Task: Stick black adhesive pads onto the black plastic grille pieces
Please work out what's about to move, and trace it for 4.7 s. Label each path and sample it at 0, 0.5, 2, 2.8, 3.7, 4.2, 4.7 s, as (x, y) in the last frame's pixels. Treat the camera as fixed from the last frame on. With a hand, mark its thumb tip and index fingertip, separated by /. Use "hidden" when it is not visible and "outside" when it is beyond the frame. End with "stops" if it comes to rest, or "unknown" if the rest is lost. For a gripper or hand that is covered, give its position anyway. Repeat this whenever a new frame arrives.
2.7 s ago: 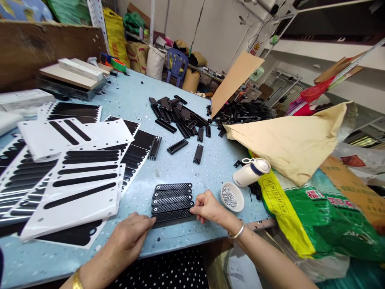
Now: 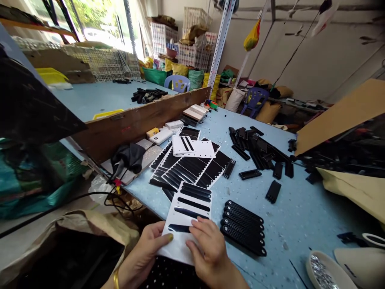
white backing sheet with several black pads: (188, 221) (189, 213) (191, 192) stops
black adhesive pad: (183, 229) (190, 210) (266, 254) (251, 252) (235, 241) stops
left hand: (178, 237)/(183, 229) (186, 221)/(189, 220) (223, 232)/(219, 227) (222, 229)/(225, 221) (221, 230)/(225, 227) (222, 231)/(226, 228) (222, 230)/(227, 225)
right hand: (192, 245)/(189, 233) (192, 209)/(188, 213) (279, 261)/(276, 255) (262, 257)/(258, 250) (249, 247)/(246, 240) stops

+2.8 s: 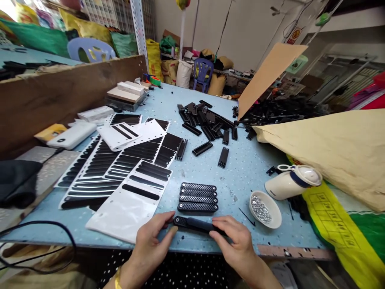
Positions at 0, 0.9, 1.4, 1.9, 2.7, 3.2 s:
black adhesive pad: (206, 227) (192, 224) (191, 224) (192, 223) (193, 223) (198, 222)
left hand: (173, 224)/(176, 213) (173, 225)/(177, 220) (174, 225)/(178, 219) (174, 225)/(179, 217) (176, 225)/(183, 221) (177, 225)/(183, 218)
right hand: (213, 230)/(209, 226) (202, 226)/(198, 222) (201, 226)/(197, 222) (200, 225)/(197, 222) (202, 225)/(198, 219) (225, 225)/(224, 221)

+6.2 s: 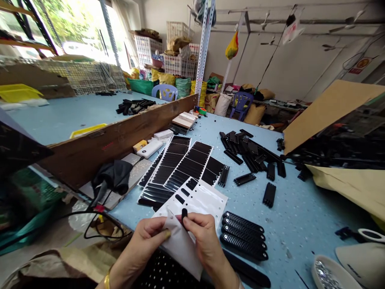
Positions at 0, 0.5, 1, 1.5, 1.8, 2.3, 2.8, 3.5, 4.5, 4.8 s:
black plastic grille piece: (244, 247) (244, 247) (244, 247) (244, 247) (244, 247) (240, 236) (239, 234) (242, 242) stops
folded white backing sheet: (191, 218) (176, 203) stops
black adhesive pad: (185, 217) (242, 251) (250, 272) (279, 258) (269, 245) (265, 240) (265, 242) (252, 240) (243, 236) (242, 235)
left hand: (173, 230)/(178, 226) (163, 219)/(161, 203) (230, 253)/(224, 265) (225, 236)/(220, 232) (226, 231)/(223, 225) (226, 228)/(225, 225) (226, 227)/(225, 216) (225, 232)/(228, 230) (224, 233)/(228, 231) (226, 233)/(232, 231)
right hand: (185, 216)/(180, 218) (232, 251)/(230, 240) (254, 287)/(249, 271) (281, 271)/(276, 263) (271, 254)/(268, 248) (269, 248)/(265, 242) (269, 250)/(266, 243) (263, 251)/(258, 242) (255, 247)/(249, 241) (254, 245)/(249, 240)

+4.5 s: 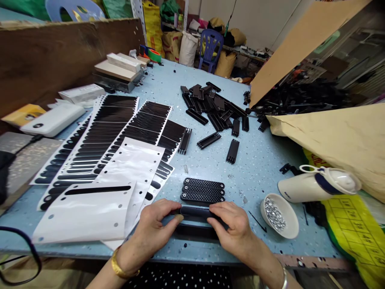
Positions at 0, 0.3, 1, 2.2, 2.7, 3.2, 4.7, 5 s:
folded white backing sheet: (108, 199) (108, 199) (108, 199) (108, 199) (110, 209) (126, 209) (105, 188) (105, 188)
black adhesive pad: (98, 190) (98, 190) (98, 190) (98, 190) (97, 222) (117, 220) hidden (197, 238)
left hand: (179, 213)/(183, 208) (180, 213)/(187, 209) (180, 212)/(186, 212) (163, 247)/(174, 234) unknown
right hand: (211, 216)/(206, 213) (211, 215)/(206, 211) (211, 216)/(207, 207) (210, 235)/(201, 230) (101, 268)/(106, 260) (112, 271)/(118, 264) (188, 272)/(176, 253) (216, 257)/(213, 244)

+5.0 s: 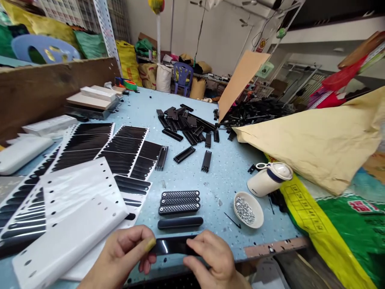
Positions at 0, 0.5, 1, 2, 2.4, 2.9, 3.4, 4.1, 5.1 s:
black adhesive pad: (173, 246) (181, 222) (193, 204) (178, 208) (178, 208) (178, 208) (179, 208) stops
left hand: (160, 238)/(155, 255) (162, 213)/(160, 220) (160, 210)/(162, 206) (159, 211)/(164, 211) (159, 211)/(164, 210) stops
right hand: (189, 256)/(185, 244) (194, 226)/(192, 221) (200, 208)/(199, 206) (192, 210)/(189, 206) (192, 209)/(189, 207) (190, 209)/(187, 207) (190, 209)/(187, 206) (191, 211)/(188, 204) (204, 200)/(201, 202)

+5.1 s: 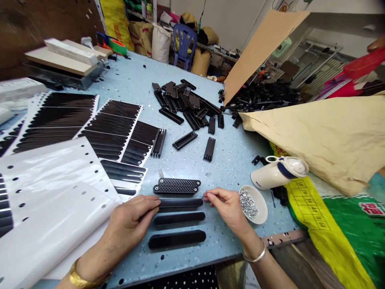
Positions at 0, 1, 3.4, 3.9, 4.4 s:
black plastic grille piece: (179, 220) (193, 220) (178, 226) stops
white backing sheet with several black pads: (123, 181) (123, 181) (123, 181) (90, 226) (90, 248)
black adhesive pad: (179, 218) (194, 218) (178, 222) stops
left hand: (156, 207)/(162, 205) (194, 229)/(201, 228) unknown
right hand: (206, 195)/(202, 196) (204, 223)/(199, 211) unknown

